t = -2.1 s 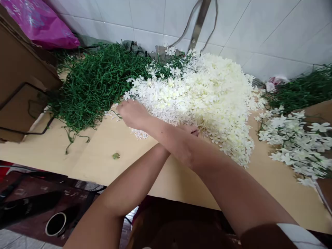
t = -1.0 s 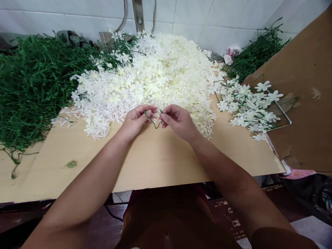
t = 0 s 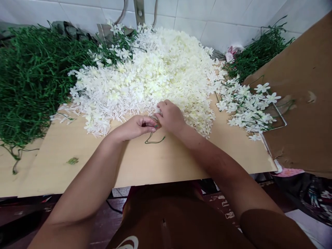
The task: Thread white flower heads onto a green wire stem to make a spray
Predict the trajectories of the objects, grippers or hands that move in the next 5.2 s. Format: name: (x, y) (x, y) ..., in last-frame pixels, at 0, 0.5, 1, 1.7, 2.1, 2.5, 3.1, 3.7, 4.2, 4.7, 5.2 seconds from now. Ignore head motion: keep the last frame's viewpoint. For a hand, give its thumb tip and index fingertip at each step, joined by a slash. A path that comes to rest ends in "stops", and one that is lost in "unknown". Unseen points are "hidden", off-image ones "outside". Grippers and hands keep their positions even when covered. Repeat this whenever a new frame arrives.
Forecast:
forked green wire stem: (149, 141) (149, 134) (149, 121) (154, 129) (154, 129) (154, 129) (154, 129) (154, 129) (154, 129) (154, 129) (153, 134)
small white flower head: hidden hidden hidden (131, 91) (157, 109) (158, 113) (159, 114) (159, 113) (159, 113) (158, 113) (167, 114)
left hand: (157, 131)/(158, 130) (159, 124)/(156, 128) (150, 113)/(149, 114) (131, 94)/(130, 93) (158, 111)/(152, 108) (161, 113)/(156, 110) (162, 114)/(157, 112) (165, 114)/(155, 112) (164, 109)/(154, 114) (161, 109)/(154, 114) (155, 121)/(153, 121)
right hand: (159, 113)/(157, 110) (164, 111)/(165, 111) (167, 109)/(165, 110) (165, 109)/(166, 112) (162, 111)/(164, 115) (162, 111)/(164, 115) (161, 112)/(162, 116) (159, 113)/(162, 117) (154, 119)/(159, 116) (159, 115)/(161, 117) (164, 113)/(167, 114)

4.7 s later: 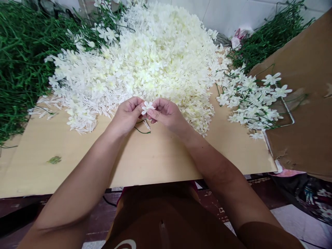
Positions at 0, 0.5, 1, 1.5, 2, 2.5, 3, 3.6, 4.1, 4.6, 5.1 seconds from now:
forked green wire stem: (139, 131) (142, 131) (140, 112) (134, 109) (130, 107) (143, 126) (142, 126) (140, 130) stops
small white flower head: (148, 107) (157, 109) (150, 116) (150, 115) (145, 117) (156, 110) (155, 109) (152, 111) (149, 114) stops
left hand: (152, 103)/(144, 109) (147, 117)/(145, 117) (139, 107)/(139, 106) (135, 98)/(130, 100) (137, 96)/(128, 98) (155, 111)/(148, 115) (155, 110)/(147, 115) (152, 110)/(147, 115) (156, 112)/(144, 117) stops
right hand: (145, 111)/(152, 112) (152, 109)/(158, 110) (145, 117)/(153, 115) (147, 113)/(154, 113) (143, 117)/(149, 115) (155, 109)/(159, 109) (155, 108)/(160, 110) (148, 111)/(157, 112) (145, 117)/(154, 115) (145, 119)/(154, 116) (145, 120)/(154, 115)

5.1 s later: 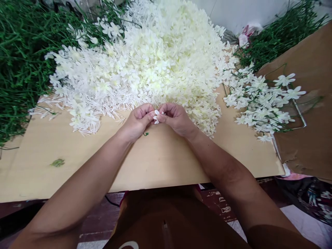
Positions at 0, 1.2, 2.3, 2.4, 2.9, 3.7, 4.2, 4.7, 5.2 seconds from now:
forked green wire stem: (146, 133) (150, 130) (151, 128) (149, 127) (152, 127) (170, 117) (160, 151) (142, 117) (140, 133)
small white flower head: (157, 117) (159, 118) (158, 115) (158, 116) (156, 115) (186, 119) (175, 161) (157, 115) (162, 128)
left hand: (165, 112)/(151, 119) (166, 112)/(152, 122) (165, 109)/(152, 121) (164, 109)/(152, 121) (165, 109)/(154, 123) (164, 112)/(163, 117) (168, 143)/(165, 144) (141, 102)/(143, 101) (142, 99)/(143, 97)
right hand: (153, 122)/(161, 117) (157, 119)/(161, 116) (155, 116)/(162, 116) (156, 115)/(162, 115) (154, 118)/(161, 117) (185, 120)/(190, 118) (162, 117)/(162, 116) (164, 109)/(167, 109) (165, 106)/(169, 109)

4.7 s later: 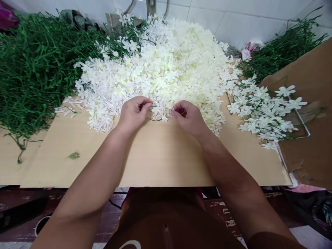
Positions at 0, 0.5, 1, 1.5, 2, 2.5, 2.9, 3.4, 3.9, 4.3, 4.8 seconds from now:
forked green wire stem: (151, 119) (148, 134) (148, 134) (148, 134) (148, 134) (154, 136) (158, 132) (161, 129) (158, 132) (156, 133) (159, 130)
small white flower head: (165, 118) (169, 129) (169, 129) (169, 129) (169, 129) (168, 130) (175, 132) hidden hidden hidden (173, 129)
small white flower head: hidden (154, 103) (162, 107) (167, 111) (166, 112) (172, 112) (170, 115) (166, 117) (162, 118) (161, 118) (164, 116)
left hand: (151, 106)/(153, 105) (151, 103)/(152, 102) (164, 105)/(156, 105) (171, 112)/(163, 110) (173, 115)/(163, 112) (155, 141)/(156, 140) (155, 130)/(153, 132) (168, 117)/(157, 119) (166, 120)/(157, 120) (161, 119)/(156, 116) (162, 118)/(159, 124)
right hand: (172, 113)/(174, 113) (172, 110)/(176, 113) (169, 109)/(172, 110) (170, 110)/(171, 113) (168, 113)/(170, 117) (167, 111)/(173, 113) (167, 116)/(171, 114) (165, 116)/(166, 116) (159, 120)/(167, 120) (158, 119)/(164, 119) (161, 116)/(168, 115)

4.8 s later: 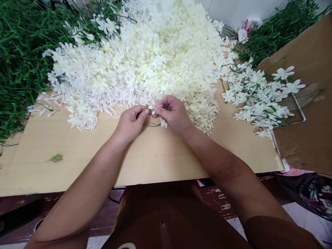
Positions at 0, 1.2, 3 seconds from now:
small white flower head: (163, 123) (158, 127) hidden
small white flower head: (153, 109) (147, 114) hidden
left hand: (151, 111)/(149, 118) (152, 112)/(144, 120) (156, 117)/(154, 127)
right hand: (148, 109)/(158, 108) (140, 114)/(150, 113) unknown

